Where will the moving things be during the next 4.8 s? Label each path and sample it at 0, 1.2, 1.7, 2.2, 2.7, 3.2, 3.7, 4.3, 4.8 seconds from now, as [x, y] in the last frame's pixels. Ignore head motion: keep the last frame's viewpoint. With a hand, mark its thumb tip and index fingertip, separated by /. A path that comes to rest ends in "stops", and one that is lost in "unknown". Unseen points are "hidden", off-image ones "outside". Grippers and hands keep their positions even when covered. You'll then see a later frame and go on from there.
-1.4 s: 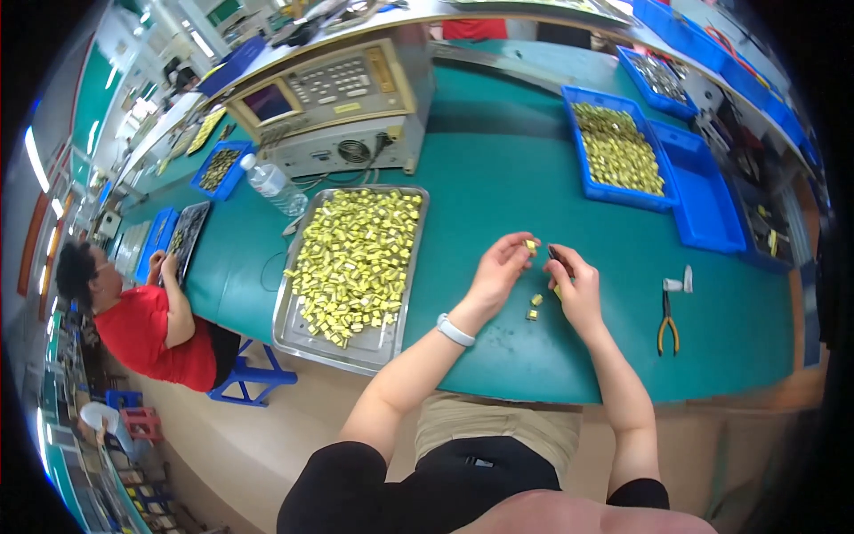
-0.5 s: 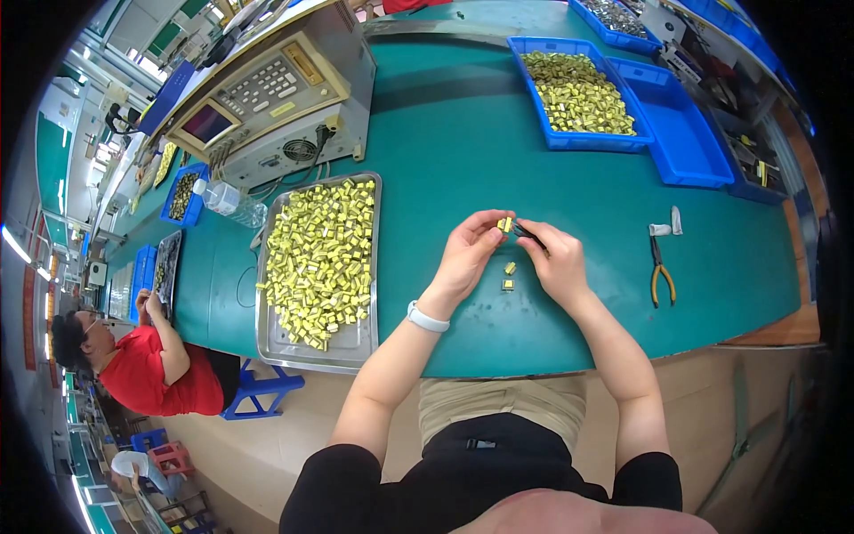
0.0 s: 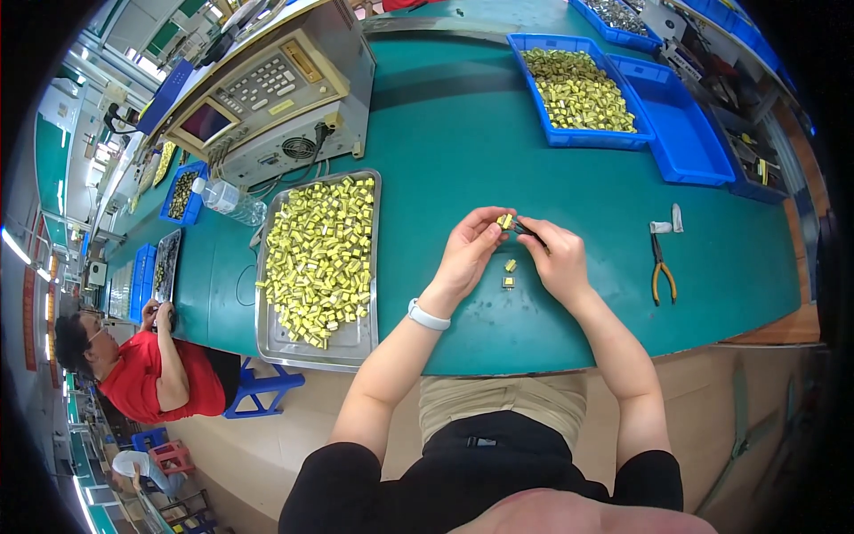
left hand: [498, 226]/[505, 210] [490, 216]/[504, 224] [490, 216]/[506, 227] [483, 213]/[500, 219] [487, 214]/[502, 220] stops

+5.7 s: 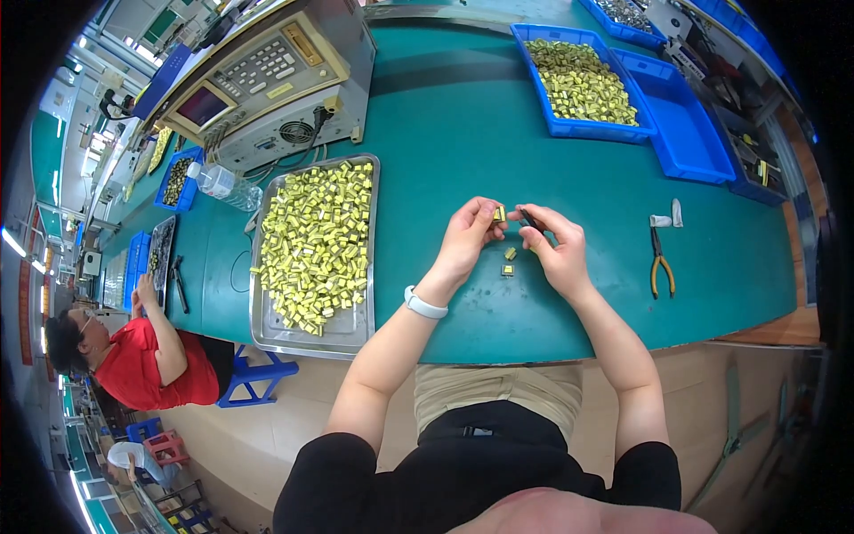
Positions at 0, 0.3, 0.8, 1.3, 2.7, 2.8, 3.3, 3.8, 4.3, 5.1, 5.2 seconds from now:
small yellow transformer: [510, 252] [510, 252] [510, 252] [512, 245] [498, 208] [496, 207] [502, 214] [500, 216] [481, 237] hidden hidden
small yellow transformer: [507, 270] [507, 270] [507, 270] [507, 270] [507, 270] [507, 270] [507, 270] [507, 270] [507, 270] [504, 231] [493, 217]
left hand: [489, 201]/[502, 211] [490, 203]/[503, 211] [496, 225]/[503, 218] [510, 255]/[512, 239] [495, 208]/[497, 199] [489, 202]/[498, 199] [491, 204]/[507, 208] [491, 203]/[508, 209] [496, 214]/[497, 226] [502, 227]/[501, 226] [482, 207]/[492, 210]

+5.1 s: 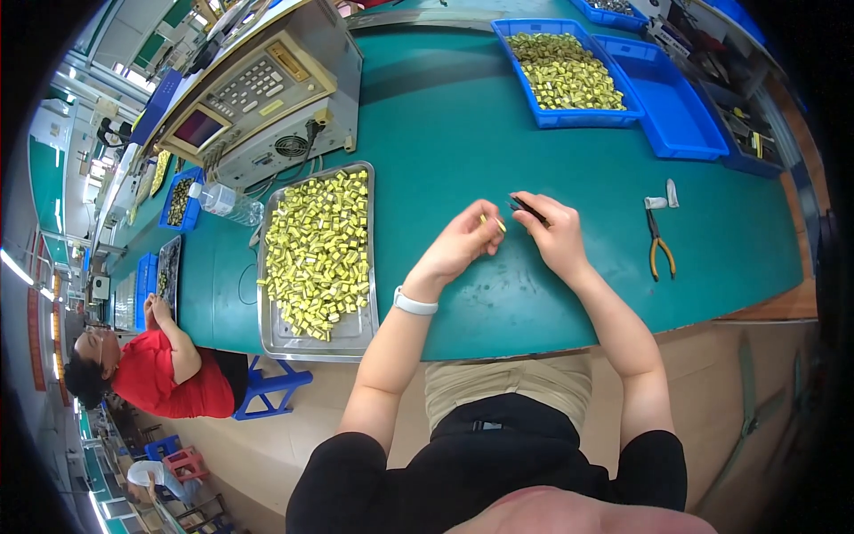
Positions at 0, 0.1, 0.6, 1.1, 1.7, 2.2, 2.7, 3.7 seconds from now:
small black hand tool with yellow grip: [528, 210] [527, 211] [517, 217] [512, 220] [511, 220] [508, 219] [508, 224] [519, 219]
small yellow transformer: [499, 226] [488, 212] [484, 211] [491, 216] [489, 214] [489, 215] [479, 219] hidden
left hand: [496, 221]/[496, 220] [474, 204]/[485, 205] [465, 199]/[484, 200] [478, 203]/[492, 205] [477, 202]/[493, 205] [477, 202]/[493, 206] [466, 193]/[484, 218] [336, 199]/[324, 194]
right hand: [519, 212]/[517, 195] [517, 214]/[515, 197] [511, 224]/[508, 208] [510, 228]/[508, 213] [510, 227]/[509, 213] [510, 226]/[509, 212] [506, 233]/[503, 216] [521, 223]/[517, 205]

